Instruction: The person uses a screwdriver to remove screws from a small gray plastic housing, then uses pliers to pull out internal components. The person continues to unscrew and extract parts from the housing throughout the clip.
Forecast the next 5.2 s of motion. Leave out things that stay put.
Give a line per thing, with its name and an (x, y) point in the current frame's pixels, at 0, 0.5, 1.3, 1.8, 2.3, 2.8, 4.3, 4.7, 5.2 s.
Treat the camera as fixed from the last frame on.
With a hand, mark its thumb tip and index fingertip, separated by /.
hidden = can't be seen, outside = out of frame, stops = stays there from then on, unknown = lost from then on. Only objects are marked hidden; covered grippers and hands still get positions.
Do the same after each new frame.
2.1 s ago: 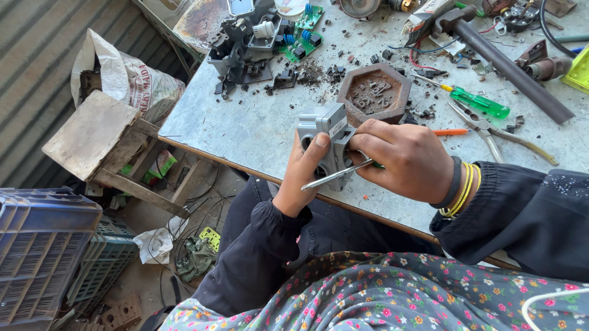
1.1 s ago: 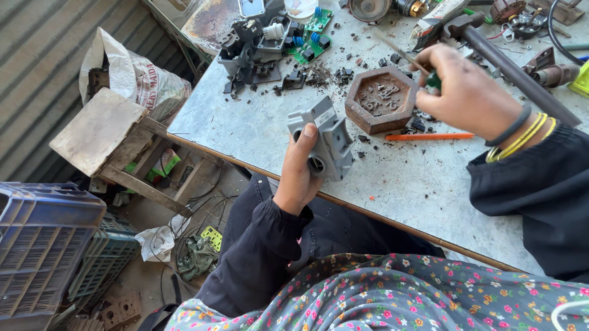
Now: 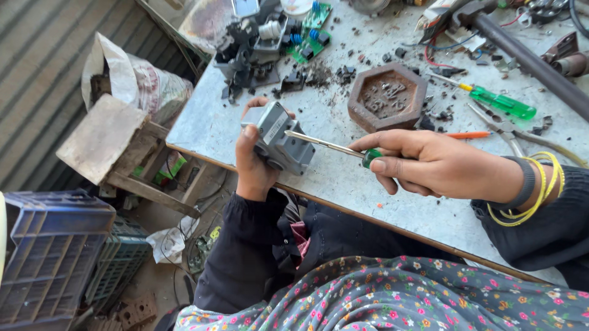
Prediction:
gray plastic housing with two round holes: (279, 138) (283, 150) (271, 269) (275, 292) (276, 292) (287, 297) (288, 294) (283, 294) (287, 284)
large green-handled screwdriver: (370, 158) (365, 175) (367, 264) (365, 279) (350, 269) (362, 254) (370, 269) (360, 259) (367, 259)
left hand: (250, 126)/(266, 100) (259, 135)/(278, 115) (263, 254)/(275, 239) (264, 274)/(279, 261) (256, 270)/(272, 254) (271, 271)/(298, 267) (282, 288)/(287, 267) (259, 287)/(283, 264) (258, 266)/(287, 258)
right hand: (374, 165)/(348, 144) (376, 176)/(342, 164) (366, 262)/(350, 259) (374, 289)/(349, 274) (380, 285)/(325, 271) (368, 267)/(352, 249) (385, 287)/(343, 261) (396, 274)/(335, 261) (386, 278)/(342, 249)

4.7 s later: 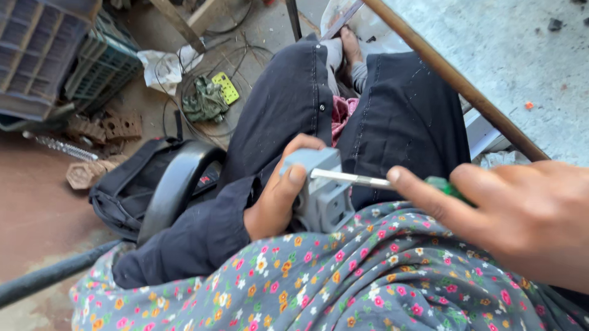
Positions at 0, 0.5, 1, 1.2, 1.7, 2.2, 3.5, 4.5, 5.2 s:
gray plastic housing with two round holes: (318, 188) (316, 179) (316, 179) (315, 180) (314, 180) (306, 175) (311, 182) (318, 179) (309, 184)
large green-handled screwdriver: (431, 188) (436, 191) (431, 185) (427, 183) (428, 182) (433, 186) (423, 196) (435, 186) (424, 205)
left hand: (299, 169)/(324, 156) (293, 146)/(324, 151) (293, 143)/(325, 154) (292, 142)/(325, 158) (291, 141)/(326, 158) (284, 134)/(320, 159) (290, 160)/(322, 143) (299, 154)/(328, 140) (289, 171)/(320, 142)
right hand: (466, 221)/(399, 179) (450, 220)/(408, 168) (446, 214)/(405, 162) (452, 215)/(403, 162) (439, 213)/(399, 158) (447, 209)/(402, 160) (437, 215)/(402, 172) (440, 207)/(411, 171) (422, 203)/(406, 197)

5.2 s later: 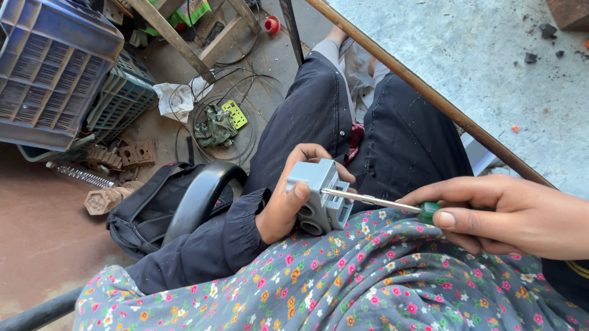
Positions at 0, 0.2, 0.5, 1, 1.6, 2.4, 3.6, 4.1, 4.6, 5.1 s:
gray plastic housing with two round holes: (318, 196) (318, 196) (313, 195) (315, 200) (304, 192) (345, 155) (334, 156) (331, 161) (329, 164) (327, 173)
large green-handled screwdriver: (427, 212) (429, 215) (431, 222) (430, 232) (420, 222) (490, 191) (467, 189) (466, 187) (464, 183) (456, 191)
left hand: (300, 184)/(326, 157) (304, 186)/(328, 153) (321, 216)/(322, 146) (337, 234)/(326, 181) (327, 217)/(310, 167) (333, 144)/(353, 98) (335, 175)/(343, 104) (340, 184)/(341, 116) (339, 187)/(340, 119) (332, 198)/(336, 129)
right hand: (424, 211)/(409, 206) (430, 217)/(407, 206) (440, 217)/(414, 217) (431, 229)/(408, 224) (436, 260)/(391, 218) (512, 206)/(484, 182) (490, 188)/(450, 176) (487, 188)/(445, 177) (485, 184)/(444, 174) (480, 191)/(436, 182)

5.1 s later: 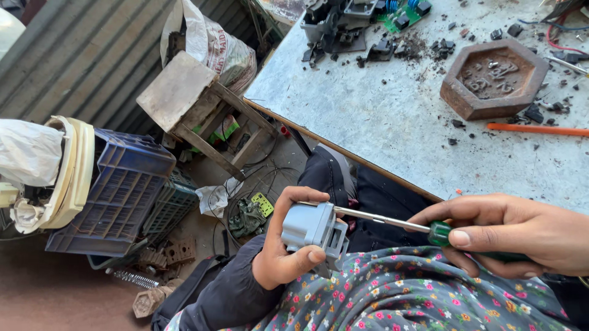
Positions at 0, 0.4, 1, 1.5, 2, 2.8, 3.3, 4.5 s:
gray plastic housing with two round holes: (315, 235) (311, 228) (312, 229) (314, 227) (316, 232) (318, 231) (319, 204) (444, 93)
large green-handled screwdriver: (436, 233) (428, 228) (428, 228) (424, 220) (423, 221) (424, 221) (452, 152) outside
left hand: (318, 255)/(319, 197) (316, 255)/(308, 190) (318, 253)/(310, 189) (324, 233)/(315, 191) (326, 228)/(318, 193) (327, 228)/(319, 193) (284, 177)/(309, 156) (462, 134)/(430, 46)
right hand: (452, 230)/(420, 227) (445, 221)/(414, 222) (442, 225)/(412, 222) (441, 250)/(397, 205) (424, 243)/(392, 209) (421, 248)/(388, 207) (453, 176)/(435, 138) (463, 153)/(470, 82)

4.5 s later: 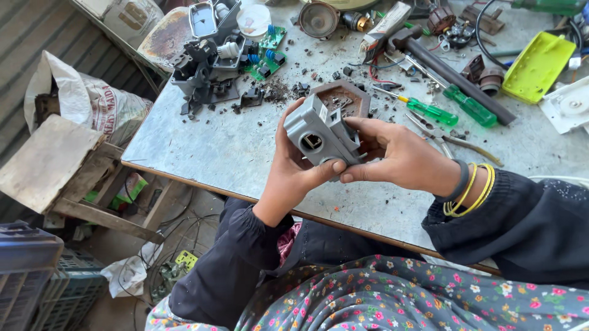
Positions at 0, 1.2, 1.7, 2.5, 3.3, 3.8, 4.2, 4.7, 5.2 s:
gray plastic housing with two round holes: (321, 135) (286, 133) (269, 130) (267, 131) (266, 132) (261, 138) (260, 140) stops
small green screwdriver with yellow collar: (413, 104) (408, 97) (358, 152) (355, 148) (350, 160) (350, 154) (346, 157) (346, 161) (344, 169)
left hand: (340, 167)/(301, 101) (282, 139)/(273, 116) (254, 129)/(272, 121) (260, 135)/(274, 121) (258, 137)/(270, 119) (237, 134)/(267, 120) (224, 131)/(261, 120) (225, 130)/(265, 122) (231, 127)/(278, 118)
right hand: (349, 181)/(340, 122) (407, 105)/(412, 90) (362, 163)/(340, 139) (364, 170)/(337, 138) (354, 171)/(329, 149) (352, 165)/(332, 142) (347, 168)/(328, 144) (349, 173)/(327, 149) (350, 182)/(324, 159)

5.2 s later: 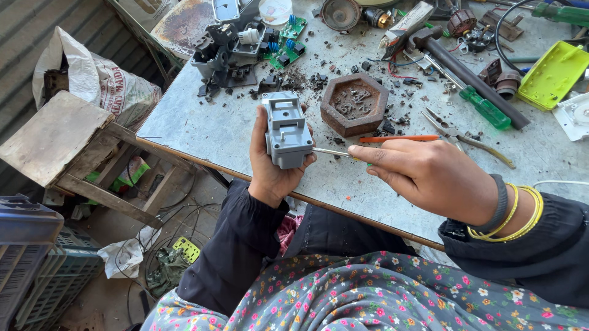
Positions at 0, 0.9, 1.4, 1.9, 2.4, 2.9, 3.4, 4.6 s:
gray plastic housing with two round holes: (287, 129) (286, 123) (286, 125) (287, 125) (288, 119) (298, 126) (309, 126) (316, 128)
small green screwdriver with yellow collar: (370, 161) (365, 144) (370, 153) (366, 150) (363, 153) (357, 142) (365, 148) (387, 147)
left hand: (257, 110)/(304, 106) (255, 108)/(298, 109) (254, 113)/(298, 111) (253, 113)/(297, 112) (257, 114)/(295, 104) (287, 124)/(283, 112) (333, 145)/(320, 122) (335, 147)/(327, 121)
right hand: (376, 174)/(352, 149) (366, 163)/(352, 131) (366, 155)/(348, 139) (364, 168)/(347, 136) (358, 161)/(351, 144) (352, 152)/(354, 137) (368, 165)/(362, 140) (389, 163)/(377, 139)

